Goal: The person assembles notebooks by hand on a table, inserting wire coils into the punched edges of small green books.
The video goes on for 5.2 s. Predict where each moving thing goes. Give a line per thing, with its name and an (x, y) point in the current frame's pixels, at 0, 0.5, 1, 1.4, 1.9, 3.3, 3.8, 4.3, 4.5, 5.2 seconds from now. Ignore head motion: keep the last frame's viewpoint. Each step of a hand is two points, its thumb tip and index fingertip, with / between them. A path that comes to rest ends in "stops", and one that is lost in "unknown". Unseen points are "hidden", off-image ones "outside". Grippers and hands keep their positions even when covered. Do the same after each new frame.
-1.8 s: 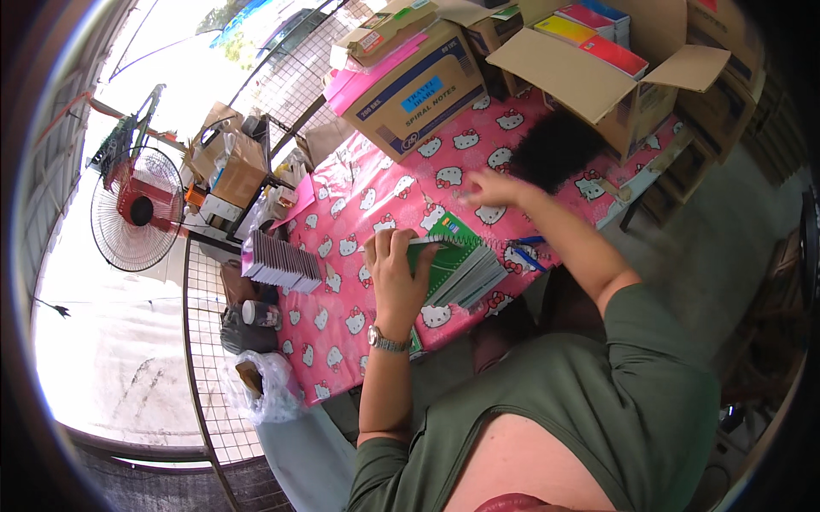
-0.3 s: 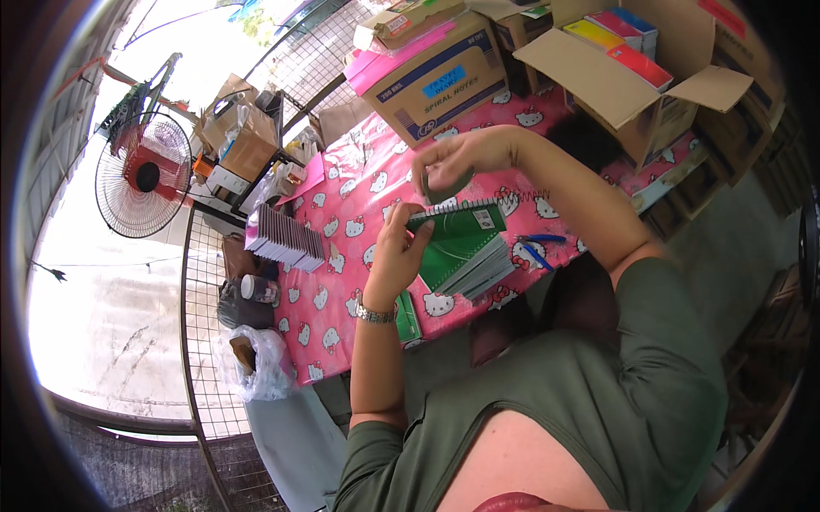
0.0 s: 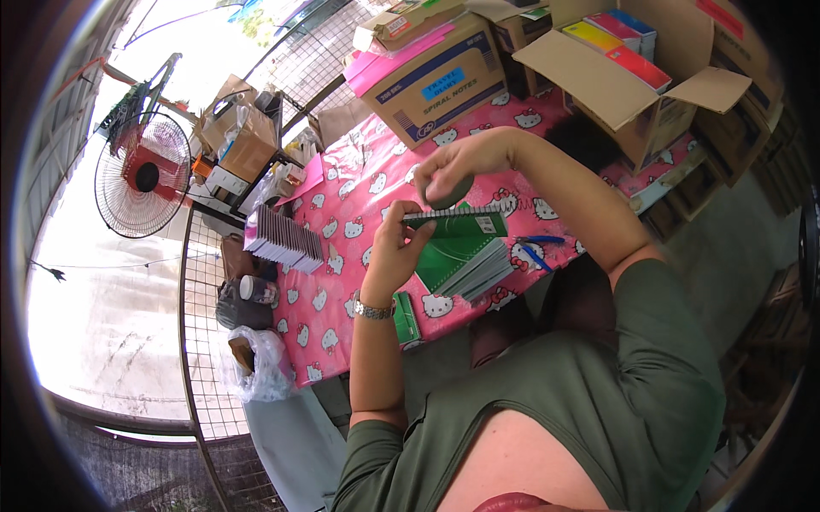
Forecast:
blue-handled pliers: (534, 248) (534, 248) (536, 254) (453, 250) (438, 257) (543, 251) stops
dark grey rubber pad: (450, 192) (456, 179) (506, 206) (506, 206) (506, 206) (506, 206) (506, 206) hidden hidden hidden
small green notebook: (455, 227) (450, 217) (427, 214) (434, 204) (431, 213) (428, 322) stops
small green notebook: (448, 260) (448, 260) (448, 260) (448, 260) (448, 260) (469, 222) (465, 227) (445, 221) stops
black wire coil: (461, 211) (442, 203) (430, 194) (432, 189) (430, 198) hidden hidden hidden hidden hidden
black wire coil: hidden hidden hidden hidden hidden (538, 154) (518, 154) (482, 197) (487, 202) (479, 210)
left hand: (432, 223)/(420, 213) (424, 220)/(412, 213) (406, 216)/(408, 220) (411, 224)/(406, 223) (404, 239)/(402, 227) (466, 264)/(462, 245) (445, 247)/(446, 232) (443, 224)/(440, 208) (448, 227)/(446, 212) (451, 223)/(448, 208)
right hand: (432, 198)/(430, 203) (440, 181)/(445, 178) (535, 260)/(538, 230) (466, 265)/(456, 217) (448, 274)/(432, 236) (541, 152)/(534, 143) (513, 150)/(507, 142) (478, 216)/(466, 190) (481, 208)/(467, 198) (474, 209)/(464, 192)

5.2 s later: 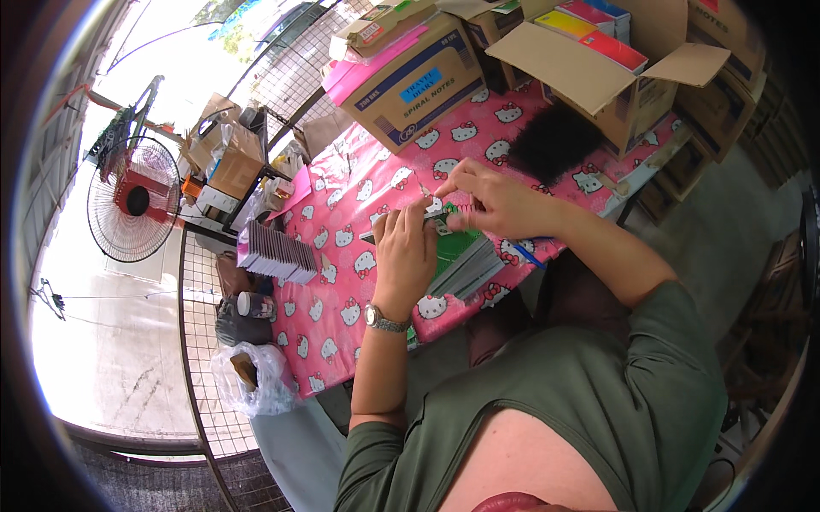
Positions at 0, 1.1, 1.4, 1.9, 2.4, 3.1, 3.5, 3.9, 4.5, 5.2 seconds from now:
blue-handled pliers: (525, 255) (525, 255) (525, 255) (525, 255) (525, 255) (525, 255) (525, 255) (519, 249) (420, 252) (416, 212)
dark grey rubber pad: hidden (452, 177) (437, 216) (451, 190) (435, 200) (416, 199) (456, 175) (489, 208) stops
small green notebook: (416, 227) (418, 237) (422, 241) (422, 234) (417, 230) (423, 232) (422, 215) (417, 210) (401, 207) (344, 231)
black wire coil: (459, 209) (481, 219) (468, 235) (492, 212) (446, 218) (442, 225) (414, 207) (409, 199) (402, 203) (344, 227)
left hand: (432, 224)/(428, 209) (430, 237)/(414, 227) (433, 236)/(418, 222) (431, 234)/(413, 222) (402, 240)/(393, 226) (408, 237)/(396, 225) (396, 227)/(389, 223) (387, 232)/(384, 226) (388, 248)/(379, 234) (335, 264)/(330, 255)
right hand: (453, 208)/(442, 191) (455, 174)/(439, 179) (455, 203)/(443, 213) (451, 200)/(424, 203) (425, 203)/(423, 206) (410, 210)/(419, 206) (445, 188)/(462, 176) (523, 259)/(524, 231) (443, 276)/(423, 236) (448, 230)/(435, 199)

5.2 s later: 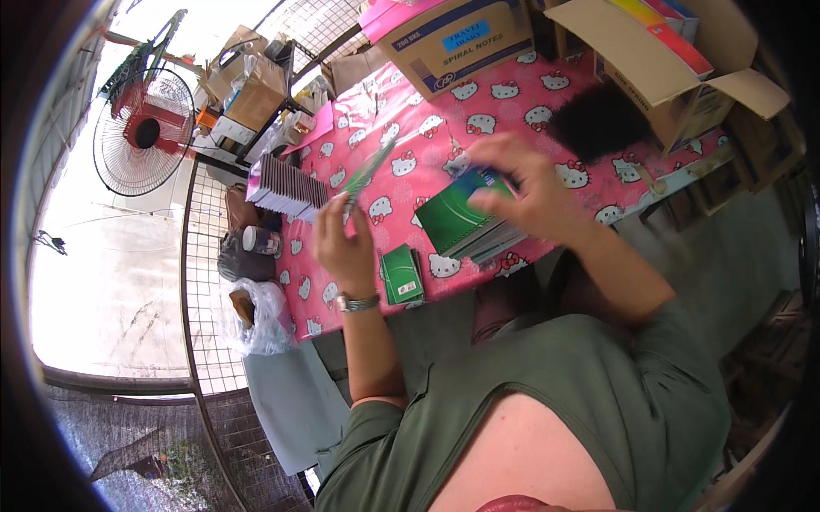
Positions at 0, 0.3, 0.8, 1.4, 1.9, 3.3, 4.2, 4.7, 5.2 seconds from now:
blue-handled pliers: (479, 169) (547, 224) (555, 232) stops
dark grey rubber pad: (527, 174) (527, 174) (527, 174) (527, 174) (527, 174) hidden hidden (516, 170) (487, 164)
small green notebook: (369, 172) (397, 259) (399, 272) (433, 288) stops
small green notebook: (459, 215) (459, 215) (459, 215) (485, 192) (499, 188) (485, 186) (489, 183) (477, 190) (478, 192)
black wire coil: hidden hidden hidden (550, 120) (534, 164) (511, 164) (508, 179) (511, 202) (538, 190)
left hand: (353, 206)/(349, 195) (368, 241)/(370, 243) (390, 293)/(383, 290) (492, 229)/(491, 207) (487, 223)/(487, 202) (458, 187)/(465, 171) (477, 188)/(478, 168) (468, 189)/(461, 172) (468, 190)/(455, 174)
right hand: (486, 190)/(477, 153) (544, 237)/(544, 217) (565, 148)/(564, 141) (545, 118)/(542, 112) (529, 167)/(523, 156) (506, 173)/(489, 153) (506, 174)/(493, 146) (509, 176)/(514, 158) (510, 175)/(480, 150)

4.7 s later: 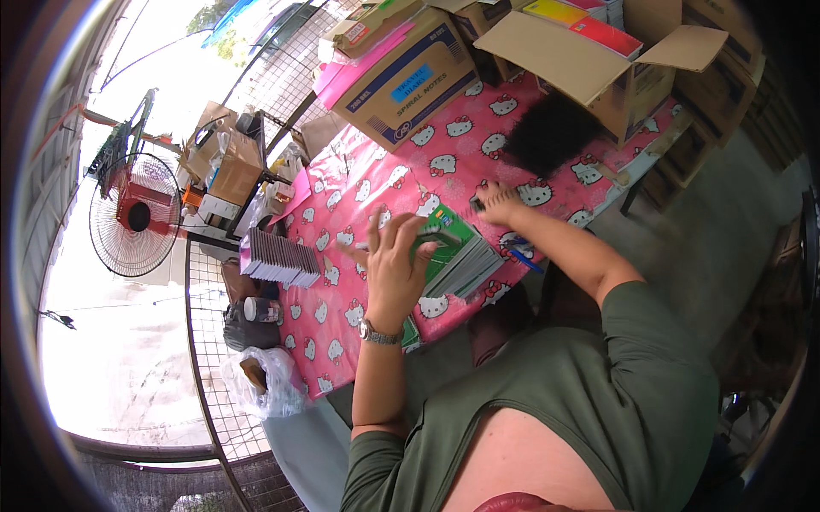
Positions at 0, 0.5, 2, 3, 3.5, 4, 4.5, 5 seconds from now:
blue-handled pliers: (523, 256) (523, 256) (523, 256) (523, 256) (517, 216) (413, 268) (501, 201) (521, 250)
dark grey rubber pad: (479, 204) (439, 209) (430, 169) (465, 190) (484, 202) stops
small green notebook: (416, 243) (419, 242) (429, 227) (413, 237) (417, 214) (397, 225) (335, 290) (406, 341)
black wire coil: (468, 239) (490, 221) (419, 219) (391, 227) (413, 196) (403, 217) (344, 285) hidden
left hand: (426, 238)/(416, 224) (425, 239)/(410, 227) (401, 234)/(390, 228) (386, 238)/(383, 235) (392, 234)/(389, 231) (389, 259)/(379, 242) (326, 292)/(324, 288) (359, 266)/(348, 252)
right hand: (473, 211)/(475, 192) (459, 216)/(430, 199) (436, 180)/(434, 171) (394, 207)/(386, 201) (513, 221)/(515, 195) (425, 273)/(407, 249) (495, 207)/(496, 190) (522, 173)/(523, 163)

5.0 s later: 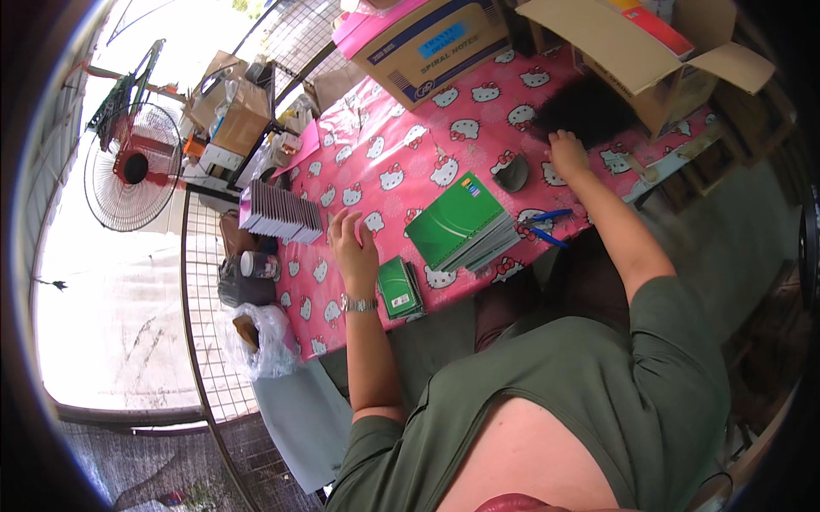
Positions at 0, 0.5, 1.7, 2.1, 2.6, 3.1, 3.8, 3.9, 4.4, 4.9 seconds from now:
dark grey rubber pad: (511, 174) (511, 174) (511, 174) hidden hidden hidden (493, 158) (463, 136) (481, 171) (448, 181)
small green notebook: (454, 220) (468, 205) (471, 214) (466, 214) (446, 207) (443, 206) (441, 222) (438, 222) (460, 218) (459, 215)
black wire coil: hidden (543, 121) (490, 209) (499, 196) (487, 174) (495, 183) (513, 204) (513, 204) (500, 207) (458, 195)
left hand: (368, 227)/(357, 211) (467, 235)/(464, 221) (460, 227)/(460, 210) (459, 224)/(455, 200) (439, 201)/(440, 187) (464, 195)/(458, 173) (441, 210)/(420, 194) (443, 213)/(422, 198) (460, 213)/(443, 197) (426, 213)/(417, 199)
right hand: (547, 150)/(550, 140) (542, 117)/(536, 112) (508, 227)/(495, 201) (494, 205)/(480, 181) (487, 174)/(463, 166) (483, 178)/(462, 150) (490, 172)/(490, 152) (475, 145)/(447, 140) (497, 177)/(460, 178) (464, 181)/(433, 181)

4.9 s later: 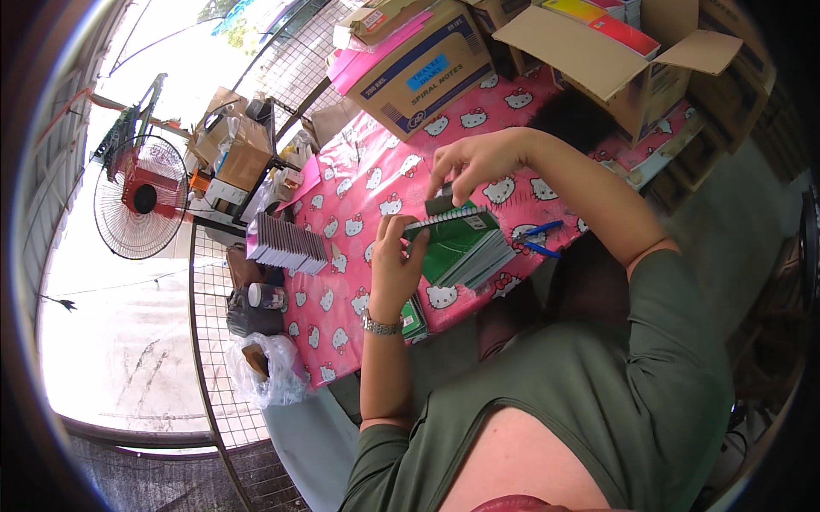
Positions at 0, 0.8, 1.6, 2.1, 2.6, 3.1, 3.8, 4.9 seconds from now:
blue-handled pliers: (536, 239) (536, 239) (463, 249) (453, 251) (531, 247) stops
dark grey rubber pad: (442, 204) (434, 193) (508, 198) (508, 198) (508, 198) (508, 198) (508, 198) hidden
small green notebook: (451, 230) (443, 228) (436, 206) (405, 216) (391, 312) (426, 325) stops
small green notebook: (446, 259) (446, 259) (446, 259) (446, 259) (446, 259) (446, 259) (465, 220) (448, 222)
black wire coil: (451, 215) (432, 216) (423, 200) (405, 212) hidden hidden hidden hidden
black wire coil: hidden hidden hidden hidden hidden hidden (526, 138) (492, 192)
left hand: (423, 234)/(415, 222) (411, 233)/(403, 226) (408, 234)/(404, 226) (393, 249)/(382, 238) (382, 326)/(379, 328) (439, 254)/(430, 241) (471, 246)/(466, 234) (443, 218)/(435, 208)
right hand: (454, 201)/(428, 204) (441, 196)/(438, 195) (470, 264)/(458, 219) (461, 259)/(447, 230) (524, 223)/(525, 211) (537, 160)/(535, 158) (526, 131)/(518, 125) (483, 200)/(472, 193)

